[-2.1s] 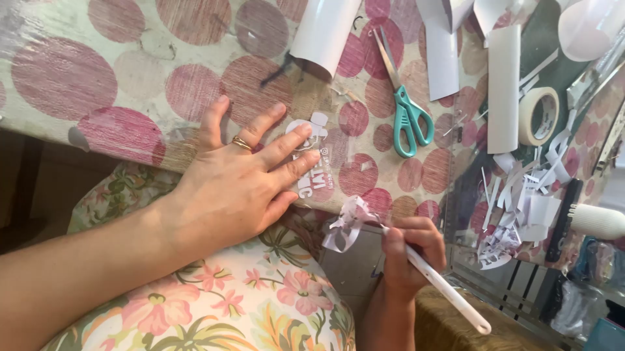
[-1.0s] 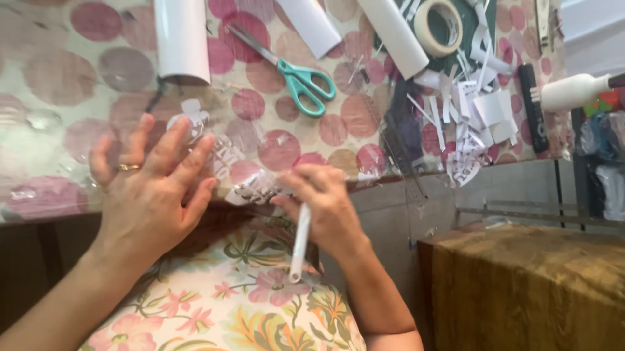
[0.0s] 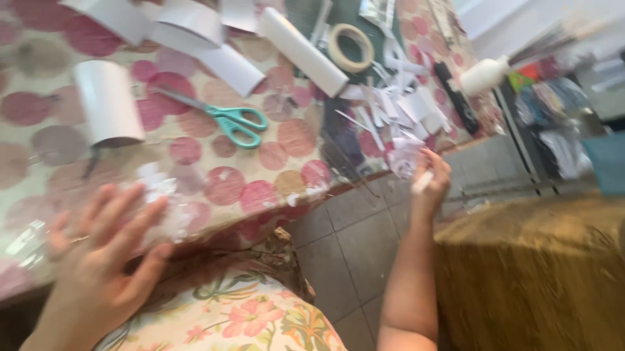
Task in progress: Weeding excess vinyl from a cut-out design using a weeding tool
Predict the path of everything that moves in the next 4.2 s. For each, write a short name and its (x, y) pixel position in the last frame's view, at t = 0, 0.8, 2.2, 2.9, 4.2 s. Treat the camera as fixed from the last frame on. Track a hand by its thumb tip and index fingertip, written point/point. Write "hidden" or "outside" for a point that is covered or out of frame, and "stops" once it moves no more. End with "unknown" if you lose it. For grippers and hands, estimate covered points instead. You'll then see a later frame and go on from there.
white weeding tool: (423, 181) (224, 281) (233, 270) (294, 264) (304, 237)
clear sheet with white lettering decal: (164, 203) (155, 227) (163, 237) (192, 247) (178, 215)
left hand: (165, 253)/(162, 206) (162, 271)/(156, 223) (159, 278)/(113, 208) (145, 261)/(138, 252) (112, 230)/(112, 216)
right hand: (423, 157)/(422, 151) (203, 243)/(194, 247) (214, 243)/(207, 242) (239, 220)/(248, 219) (238, 211)/(239, 203)

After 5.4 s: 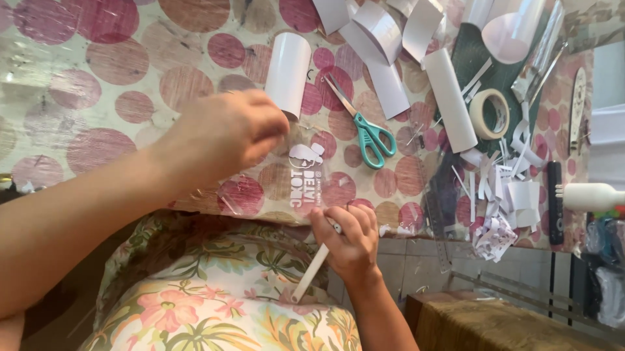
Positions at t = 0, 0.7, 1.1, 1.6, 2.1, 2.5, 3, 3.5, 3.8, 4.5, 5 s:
white weeding tool: (317, 259) (396, 247) (396, 190) (378, 161) (380, 176) (376, 178) (374, 181) (373, 184) (377, 178) (376, 179) (382, 174)
clear sheet with white lettering decal: (305, 177) (289, 188) (287, 181) (284, 177) (281, 174) (281, 176) stops
curled white vinyl sheet: (288, 74) (288, 74) (288, 74) (288, 74) (288, 74) (288, 74) (290, 81) (317, 83) stops
left hand: (283, 142)/(285, 137) (282, 162)/(273, 163) (285, 163)/(281, 161) (277, 157)/(267, 160) (268, 152)/(281, 155) (270, 155)/(280, 159) (283, 158)/(282, 154) (273, 157)/(288, 154) stops
right hand: (313, 213)/(314, 211) (376, 213)/(392, 192) (357, 183)/(368, 173) (332, 160)/(343, 157) (332, 171)/(346, 171) (327, 173)/(341, 171) (325, 174)/(342, 174) (325, 175)/(341, 177) (327, 174)/(344, 175) (327, 174)/(343, 175) (335, 175)/(347, 177)

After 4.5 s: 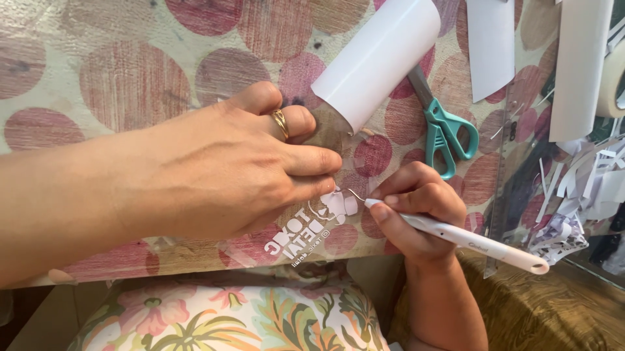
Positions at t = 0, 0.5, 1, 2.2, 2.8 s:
white weeding tool: (451, 233) (464, 230) (527, 271) (547, 332) (445, 265)
left hand: (290, 192)/(322, 178) (294, 192)/(320, 178) (272, 203)/(321, 171) (281, 198)/(328, 173) (284, 190)/(328, 174)
right hand: (374, 206)/(398, 212) (386, 214)/(404, 217) (485, 255)/(494, 254) (559, 289)/(563, 301) (392, 215)/(413, 226)

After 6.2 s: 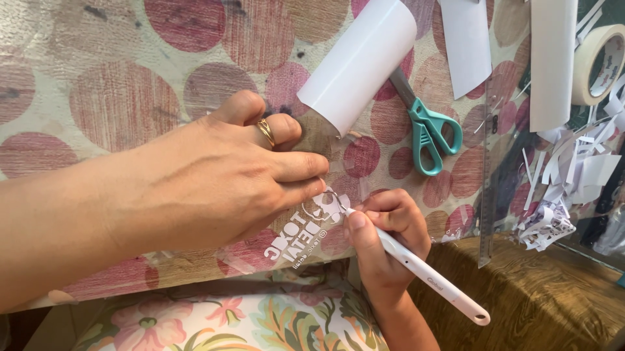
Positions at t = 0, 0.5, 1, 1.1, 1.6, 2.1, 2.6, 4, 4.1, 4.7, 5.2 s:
white weeding tool: (414, 263) (412, 262) (412, 262) (413, 262) (416, 259) (416, 261) (415, 259) (417, 260) (418, 257) (420, 250) (540, 308)
left hand: (268, 134)/(281, 151) (273, 174)/(299, 168) (262, 156)/(272, 143) (273, 185)/(286, 160) (264, 175)/(260, 140) (283, 202)/(307, 188) (265, 123)/(272, 142) (274, 178)/(303, 169) (269, 106)/(275, 136) (266, 126)/(274, 141) (275, 211)/(318, 181)
right hand: (356, 212)/(370, 230) (357, 210)/(369, 227) (358, 210)/(371, 228) (358, 210)/(372, 228) (358, 209)/(371, 226) (357, 214)/(372, 232) (357, 211)/(371, 228) (357, 214)/(375, 232) (358, 213)/(377, 232) (363, 213)/(381, 229) (542, 268)/(539, 281)

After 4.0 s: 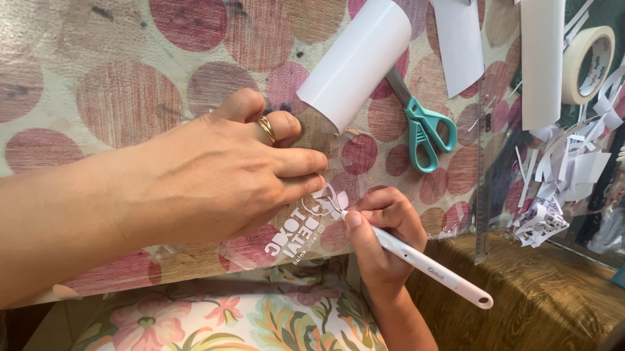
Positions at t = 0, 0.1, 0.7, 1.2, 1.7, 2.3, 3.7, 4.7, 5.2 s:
white weeding tool: (413, 256) (414, 254) (416, 247) (536, 304) (514, 285) (504, 280) (437, 260) (425, 246) (418, 256)
left hand: (272, 177)/(301, 168) (267, 106)/(274, 135) (265, 126)/(272, 141) (274, 210)/(316, 181) (277, 204)/(319, 178) (280, 204)/(319, 176) (273, 220)/(315, 182) (279, 215)/(313, 183) (280, 215)/(313, 181)
right hand: (354, 213)/(372, 230) (355, 211)/(374, 229) (361, 211)/(378, 227) (537, 265)/(533, 277) (523, 250)/(515, 262) (496, 245)/(512, 251) (379, 217)/(395, 231) (359, 208)/(380, 217) (354, 210)/(376, 220)

